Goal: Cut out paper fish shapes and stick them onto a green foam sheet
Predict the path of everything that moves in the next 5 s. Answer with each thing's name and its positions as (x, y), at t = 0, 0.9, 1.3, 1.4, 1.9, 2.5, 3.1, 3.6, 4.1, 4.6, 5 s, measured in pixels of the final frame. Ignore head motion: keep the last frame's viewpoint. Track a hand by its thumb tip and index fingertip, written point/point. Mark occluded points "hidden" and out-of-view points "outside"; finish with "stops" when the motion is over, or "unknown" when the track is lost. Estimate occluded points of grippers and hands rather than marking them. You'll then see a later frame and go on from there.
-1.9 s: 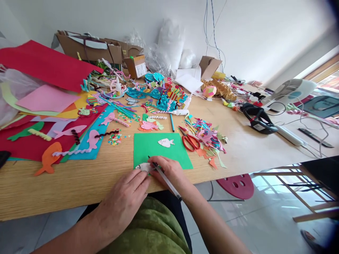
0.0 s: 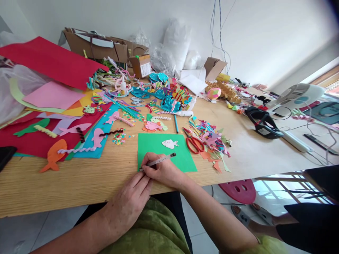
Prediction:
clear pen with black ends: (158, 161) (159, 159) (162, 157) (162, 158) (162, 158) (168, 157) (168, 158) (173, 159) (178, 162) stops
slim white paper fish: hidden (142, 169) (144, 168) (144, 169) (145, 167) (149, 167) (149, 166) (151, 166) (152, 166) (154, 166) (155, 166)
left hand: (146, 188)/(153, 179) (145, 188)/(153, 178) (145, 189)/(153, 180) (147, 189)/(154, 180) (149, 188)/(156, 174) (149, 187)/(157, 173) (148, 188)/(157, 172) (148, 187)/(158, 172) (148, 187)/(158, 171) (152, 187)/(160, 171) (154, 187)/(161, 171)
right hand: (144, 169)/(143, 170) (145, 167)/(144, 168) (148, 165)/(149, 166) (149, 165)/(149, 166) (149, 164)/(150, 166) (154, 163)/(155, 164) (155, 163)/(157, 165) (159, 164)/(161, 166) (163, 166)/(165, 169) stops

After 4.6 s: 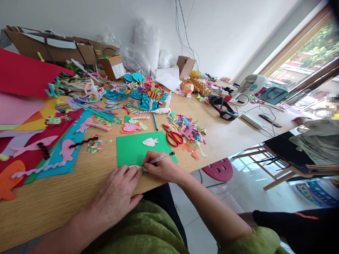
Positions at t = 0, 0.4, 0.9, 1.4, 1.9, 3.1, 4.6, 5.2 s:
clear pen with black ends: (158, 159) (159, 158) (160, 157) (161, 156) (162, 156) (166, 161) (166, 171) (168, 171)
right hand: (145, 166)/(146, 168) (147, 164)/(148, 166) (149, 162)/(149, 163) (150, 161)/(151, 163) (150, 161)/(151, 162) (151, 163)/(151, 165) (152, 171)/(152, 174) (154, 172)/(154, 176)

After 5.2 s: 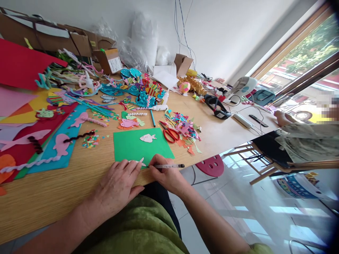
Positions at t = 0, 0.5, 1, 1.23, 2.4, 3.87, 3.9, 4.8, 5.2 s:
clear pen with black ends: (165, 166) (165, 164) (161, 160) (161, 160) (162, 160) (156, 166) (156, 167) (155, 168) (153, 168)
left hand: (139, 182)/(142, 166) (139, 182)/(142, 166) (140, 182)/(142, 165) (138, 183)/(140, 165) (134, 183)/(139, 168) (124, 168)/(137, 172) stops
right hand: (151, 166)/(152, 170) (151, 165)/(151, 169) (147, 164)/(147, 167) (147, 164)/(147, 167) (147, 164)/(147, 167) (142, 168)/(141, 171) (142, 168)/(141, 171) (141, 170)/(141, 173) (139, 171)/(139, 173)

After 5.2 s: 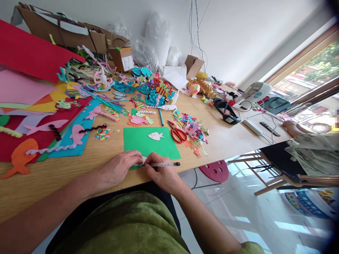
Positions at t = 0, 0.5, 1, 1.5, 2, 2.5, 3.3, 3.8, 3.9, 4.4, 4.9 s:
clear pen with black ends: (161, 164) (164, 160) (161, 162) (157, 163) (174, 162) (161, 162) (173, 154) (167, 170) (167, 169) (168, 167) (158, 168)
slim white paper fish: (142, 160) (142, 160) (142, 160) (143, 160) (144, 160) (141, 160) (140, 136) (150, 123) (150, 124) stops
left hand: (133, 162)/(145, 166) (132, 162)/(145, 167) (132, 162)/(145, 166) (132, 163)/(143, 167) (135, 161)/(143, 166) (131, 164)/(140, 162) (137, 141)/(141, 141) (148, 127)/(152, 127) (146, 128)/(151, 127) (125, 161)/(128, 168) (126, 172)/(134, 171)
right hand: (147, 166)/(147, 168) (148, 164)/(148, 167) (146, 166)/(146, 168) (142, 165)/(143, 168) (158, 154)/(153, 153) (150, 161)/(146, 150) (158, 145)/(157, 137) (158, 157)/(152, 153) (158, 157)/(152, 153) (154, 159)/(152, 158) (145, 163)/(143, 165)

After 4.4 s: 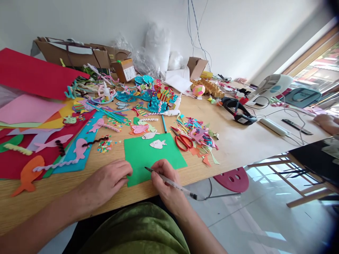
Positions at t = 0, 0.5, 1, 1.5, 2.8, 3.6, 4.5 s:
clear pen with black ends: (171, 182) (160, 182) (154, 181) (154, 182) (155, 183) (159, 184) (158, 184)
left hand: (125, 175)/(129, 182) (125, 188)/(135, 186) (124, 188)/(133, 188) (125, 189)/(137, 185) (122, 188)/(135, 187) stops
right hand: (154, 173)/(152, 172) (145, 177)/(143, 179) (140, 177)/(138, 180) (140, 176)/(138, 179) (141, 176)/(139, 179) (145, 182)/(143, 185) (144, 182)/(143, 185)

